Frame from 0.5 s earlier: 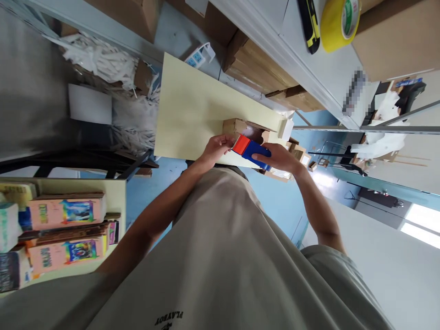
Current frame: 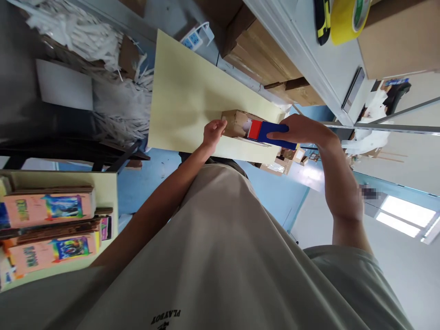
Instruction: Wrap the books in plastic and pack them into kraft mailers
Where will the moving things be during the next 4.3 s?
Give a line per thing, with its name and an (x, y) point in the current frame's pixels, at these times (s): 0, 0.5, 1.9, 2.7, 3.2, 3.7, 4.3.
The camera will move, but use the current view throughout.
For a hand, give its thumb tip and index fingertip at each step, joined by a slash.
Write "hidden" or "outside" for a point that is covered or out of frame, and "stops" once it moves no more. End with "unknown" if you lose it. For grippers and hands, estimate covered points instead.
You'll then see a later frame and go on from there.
blue and orange tape dispenser: (271, 134) (264, 131) (260, 134) (262, 136) (256, 136) (272, 143) (285, 151)
small kraft cardboard box with white label: (242, 126) (242, 126) (251, 135) (238, 126) (231, 128) stops
left hand: (230, 119)/(224, 125) (230, 121)/(226, 125) (250, 125)/(245, 121) (235, 132)/(236, 119) (243, 122)/(236, 132) (241, 124)/(235, 130) (245, 124)/(237, 132)
right hand: (264, 139)/(282, 142) (254, 134)/(270, 132) (247, 137)/(262, 129) (256, 138)/(265, 136) (253, 137)/(256, 131) (271, 144)/(272, 144) (284, 152)/(287, 155)

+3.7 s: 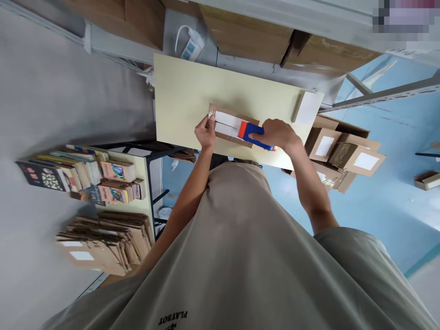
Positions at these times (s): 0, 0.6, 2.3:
blue and orange tape dispenser: (256, 136) (283, 147) (268, 131)
right hand: (248, 136)/(261, 137) (278, 149)/(289, 154) (259, 126)/(260, 138)

